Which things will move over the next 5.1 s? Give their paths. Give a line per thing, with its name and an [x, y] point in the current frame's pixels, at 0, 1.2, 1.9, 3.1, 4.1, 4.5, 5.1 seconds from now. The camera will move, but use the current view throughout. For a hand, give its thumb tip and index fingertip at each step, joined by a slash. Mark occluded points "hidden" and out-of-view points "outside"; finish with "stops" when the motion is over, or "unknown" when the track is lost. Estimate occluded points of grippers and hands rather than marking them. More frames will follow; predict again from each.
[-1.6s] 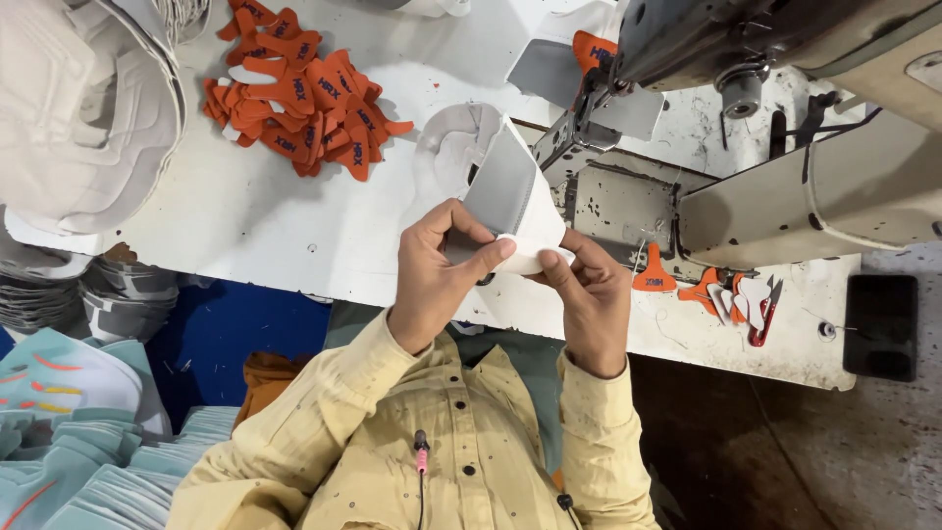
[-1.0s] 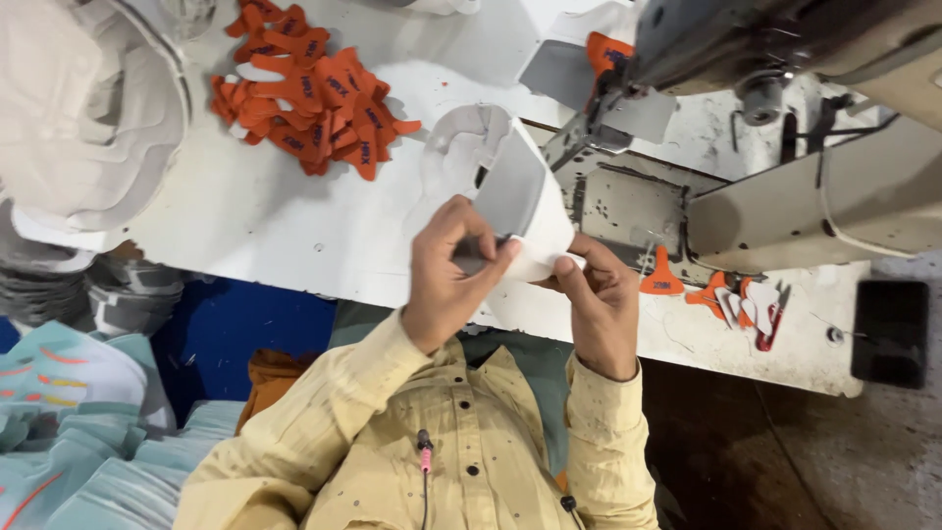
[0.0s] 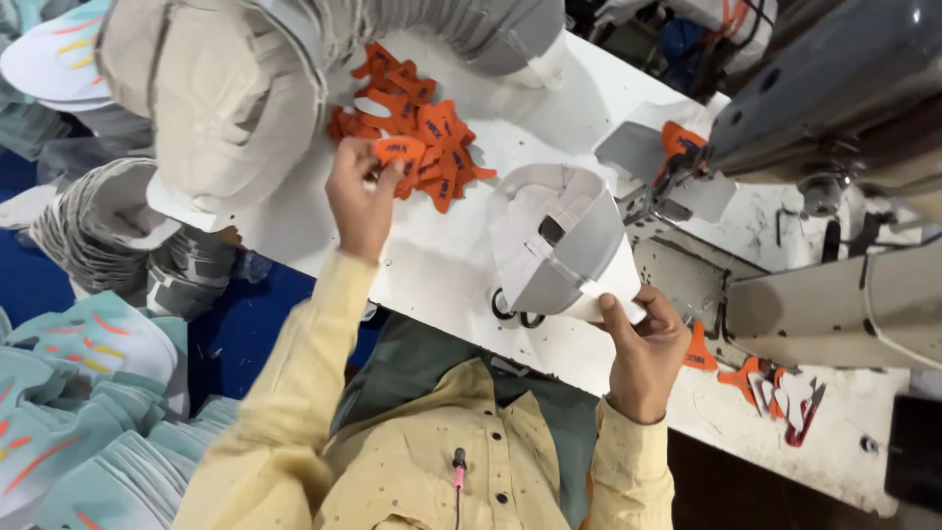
grey and white shoe upper: [562, 243] [617, 232] [614, 231] [721, 276] [757, 175] [747, 157] [737, 137]
orange HRX heel tab: [399, 152] [637, 278] [617, 277] [693, 270] [741, 156] [739, 139] [740, 117]
left hand: [408, 162]/[392, 155] [590, 277]/[585, 261] [591, 277]/[576, 252] [635, 312]/[631, 263] [657, 196]/[672, 144] [661, 172]/[687, 124] [664, 155]/[734, 136]
right hand: [608, 297]/[614, 288] [613, 289]/[622, 273] [598, 292]/[614, 277] [683, 346]/[660, 284] [712, 258]/[714, 199] [715, 257]/[708, 200] [688, 235]/[699, 184]

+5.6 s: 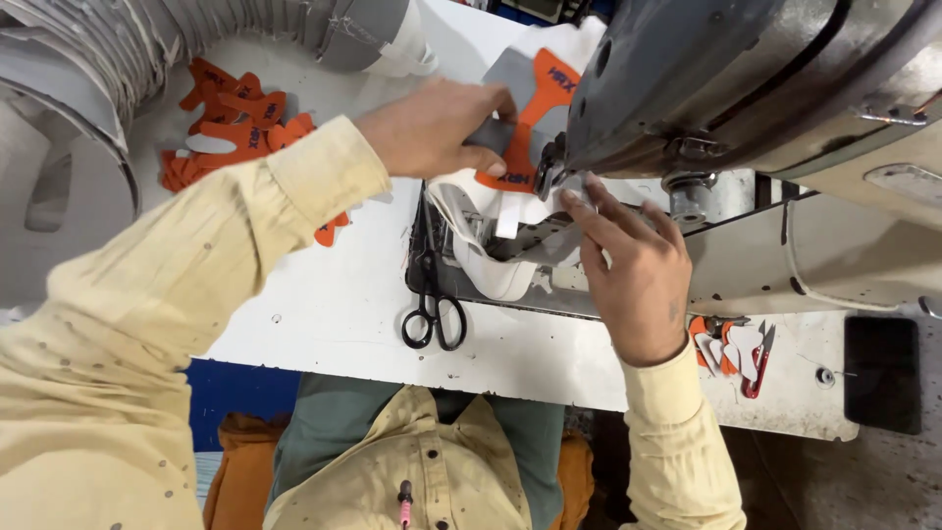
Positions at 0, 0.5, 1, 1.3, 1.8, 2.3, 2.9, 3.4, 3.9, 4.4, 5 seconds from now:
grey and white shoe upper: [500, 206] [488, 213] [511, 230] [527, 225] [531, 231] [494, 279] [483, 313] [483, 313] [522, 239] [536, 233] [549, 227]
grey and white shoe upper with orange tab: [539, 85] [539, 85] [491, 106] [429, 156] [437, 154] [429, 170] [427, 168] [479, 16] hidden hidden hidden
orange HRX heel tab: [514, 166] [499, 172] [513, 201] [521, 223] [524, 205] [493, 245] [486, 271] [486, 271] [516, 207] [529, 188] [527, 170]
black scissors: [431, 290] [431, 290] [431, 290] [431, 290] [431, 290] [384, 316] [452, 354] [445, 321] [475, 355] stops
left hand: [502, 174]/[510, 116] [500, 176]/[491, 112] [509, 205]/[485, 138] [521, 234]/[486, 203] [537, 207]/[490, 194] [502, 238]/[461, 213] [396, 202]/[382, 191] [415, 212]/[367, 135] [535, 223]/[524, 183] [541, 207]/[533, 176] [538, 189]/[515, 179]
right hand: [592, 230]/[568, 192] [593, 228]/[567, 188] [606, 190]/[602, 171] [598, 164]/[593, 155] [626, 175]/[628, 163] [419, 348]/[427, 317] [446, 354]/[462, 334] [452, 345]/[467, 330] [545, 304]/[557, 276] [556, 298]/[554, 262] [588, 276]/[576, 234]

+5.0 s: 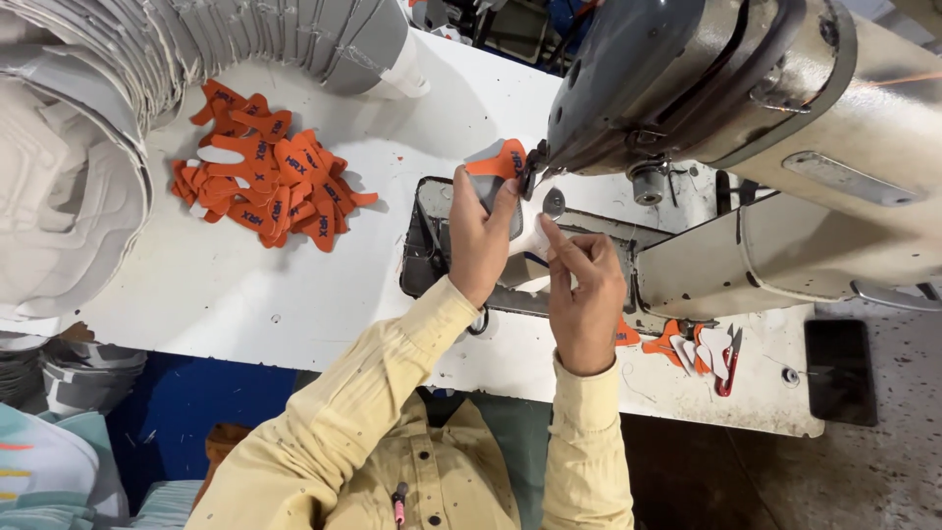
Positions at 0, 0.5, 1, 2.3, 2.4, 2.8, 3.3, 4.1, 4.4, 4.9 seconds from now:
grey and white shoe upper: [521, 209] [509, 229] [503, 252] [513, 217] [518, 217] [525, 197] [533, 191] [487, 225] stops
grey and white shoe upper: hidden hidden hidden hidden hidden hidden hidden [63, 174] [19, 264] [382, 362]
orange HRX heel tab: [502, 162] [498, 182] [478, 206] [511, 196] [517, 196] [520, 183] [508, 174] [494, 202] stops
left hand: [513, 183]/[494, 177] [460, 199]/[460, 190] [467, 197]/[472, 177] [504, 263]/[506, 211] [510, 262]/[513, 211] [503, 240]/[511, 183] [486, 212]/[509, 173] [98, 239]/outside outside [268, 318]/[253, 294]
right hand: [557, 259]/[545, 219] [558, 271]/[546, 231] [522, 283]/[532, 239] [567, 195]/[549, 180] [572, 192]/[552, 174] [576, 186]/[557, 168] [657, 256]/[653, 228] [621, 380]/[613, 371] [515, 365]/[501, 348] [511, 401]/[488, 360]

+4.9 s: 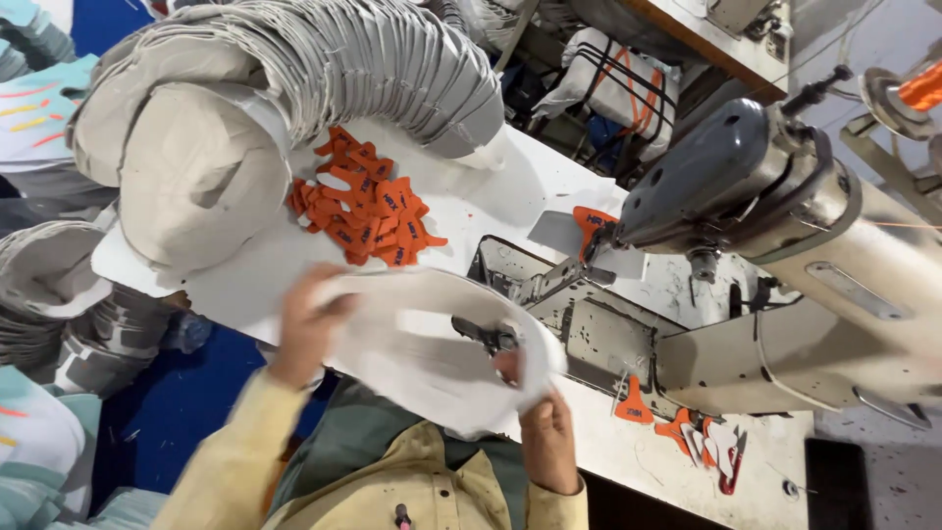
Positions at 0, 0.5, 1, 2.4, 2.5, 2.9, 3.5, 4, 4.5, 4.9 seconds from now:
grey and white shoe upper: [434, 346] [493, 296] [518, 275] [505, 270] [504, 269] [505, 269] [500, 269] [498, 276] [495, 287] [497, 284]
left hand: [343, 293]/[335, 271] [544, 337]/[532, 297] [546, 305]/[532, 259] [517, 321]/[502, 318] [519, 320]/[503, 317] [516, 318]/[501, 315] [514, 319]/[493, 297] [499, 311]/[482, 295] [344, 184]/[332, 164] [332, 185]/[327, 161]
right hand: [543, 393]/[523, 361] [538, 368]/[546, 351] [569, 332]/[558, 318] [542, 334]/[529, 319] [536, 334]/[532, 317] [543, 329]/[532, 318] [540, 329]/[531, 316] stops

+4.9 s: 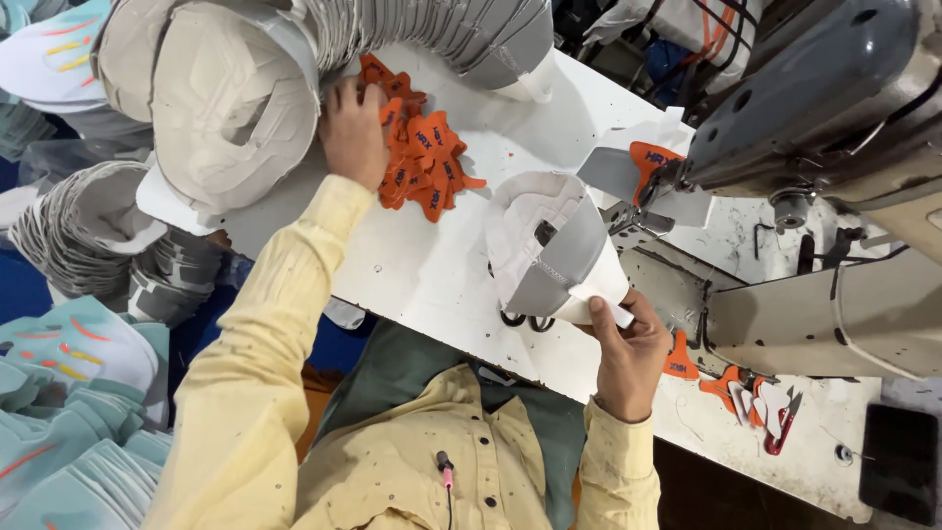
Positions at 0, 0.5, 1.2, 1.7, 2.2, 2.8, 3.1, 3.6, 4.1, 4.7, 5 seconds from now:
grey and white shoe upper: [556, 247] [566, 235] [574, 220] [570, 221] [567, 220] [556, 229] [552, 236] [613, 325] [648, 245] [659, 221] [659, 218]
orange HRX heel tab: hidden [437, 230] [583, 264] [580, 266] [578, 269] [558, 276] [549, 275] [588, 345] [634, 233] [649, 204] [649, 202]
left hand: [380, 128]/[376, 99] [433, 230]/[434, 212] [577, 266]/[582, 250] [573, 267]/[578, 247] [571, 270]/[576, 250] [550, 280]/[529, 238] [546, 282]/[537, 259] [588, 349]/[593, 316] [628, 236]/[633, 183] [642, 205]/[643, 156] [639, 203]/[644, 149]
right hand: [597, 297]/[597, 290] [606, 278]/[606, 265] [604, 280]/[605, 266] [603, 280]/[603, 267] [602, 280]/[601, 266] [571, 290]/[588, 268] [584, 309]/[584, 278] [646, 387]/[607, 336] [678, 284]/[654, 217] [704, 249]/[680, 193] [701, 259]/[689, 212]

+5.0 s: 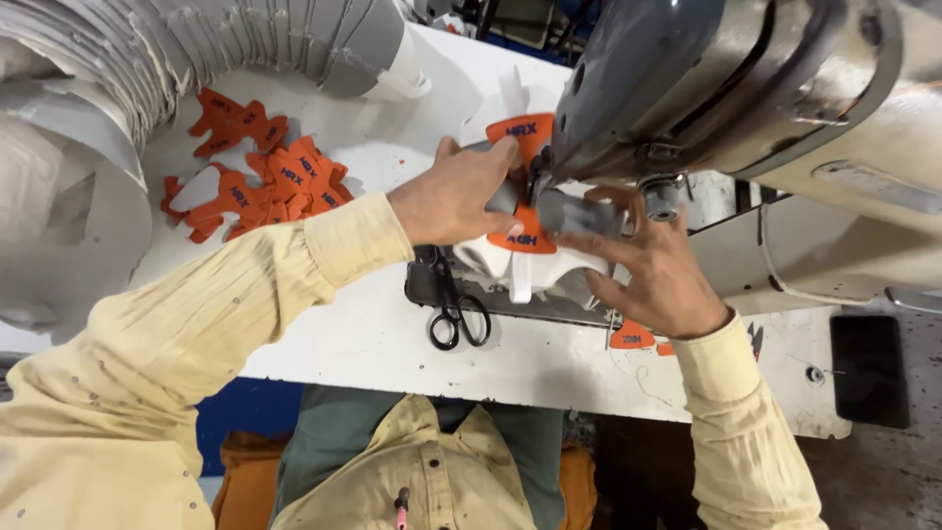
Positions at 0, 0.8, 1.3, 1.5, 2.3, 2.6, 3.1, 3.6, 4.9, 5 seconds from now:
grey and white shoe upper: [503, 130] [503, 130] [503, 130] [503, 130] [503, 130] [503, 130] [402, 187] [390, 198] [307, 299] [298, 320]
grey and white shoe upper: [537, 247] [521, 217] [503, 221] [496, 220] [487, 232] [483, 232] [510, 234] [512, 223] [493, 272] [493, 272]
orange HRX heel tab: [523, 135] [523, 135] [523, 135] hidden hidden hidden [415, 228] [419, 212] [421, 238] [408, 247]
orange HRX heel tab: [523, 231] [520, 187] [511, 179] [504, 187] [495, 193] [496, 188] [499, 220] [497, 195] [491, 240] [491, 240]
black scissors: [452, 297] [452, 297] [452, 297] [452, 297] [452, 297] [452, 297] [452, 297] [452, 297] [456, 310] [456, 321]
left hand: [516, 231]/[509, 168] [526, 174]/[588, 135] [510, 176]/[533, 143] [502, 190]/[501, 153] [497, 201]/[479, 150] [495, 201]/[472, 152] [507, 238]/[471, 218] [515, 211]/[470, 197] [395, 268]/[360, 218] [379, 278]/[349, 229]
right hand: [589, 284]/[558, 243] [532, 265]/[534, 212] [553, 249]/[547, 213] [576, 238]/[561, 210] [575, 237]/[551, 201] [581, 226]/[557, 192] [559, 167]/[557, 150] [606, 187]/[600, 178] [436, 351]/[445, 339] [433, 364]/[443, 348]

